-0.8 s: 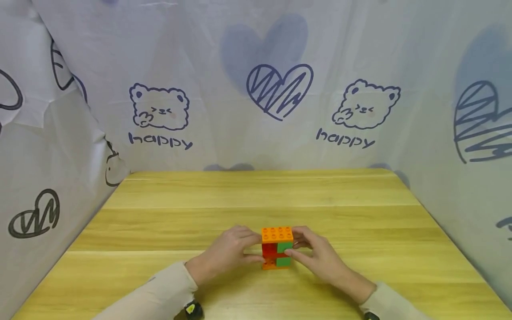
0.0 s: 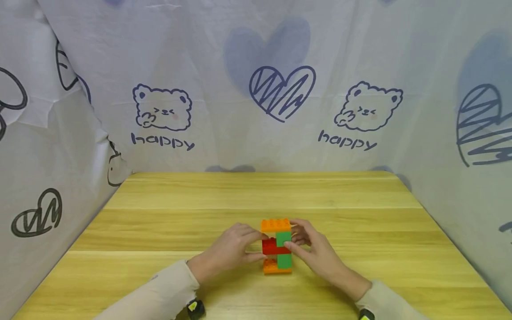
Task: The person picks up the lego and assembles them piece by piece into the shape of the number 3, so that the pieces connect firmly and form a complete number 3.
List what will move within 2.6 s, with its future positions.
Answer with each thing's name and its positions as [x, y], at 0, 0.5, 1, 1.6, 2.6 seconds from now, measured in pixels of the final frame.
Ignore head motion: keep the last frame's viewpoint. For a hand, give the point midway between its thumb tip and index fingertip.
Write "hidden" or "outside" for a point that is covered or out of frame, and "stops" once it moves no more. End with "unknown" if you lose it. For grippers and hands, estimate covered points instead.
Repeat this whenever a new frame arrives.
orange, green and red lego assembly: [278, 246] [280, 237] stops
left hand: [266, 244] [267, 233] [268, 228] stops
right hand: [283, 229] [285, 218] [284, 214] [282, 215] [282, 219]

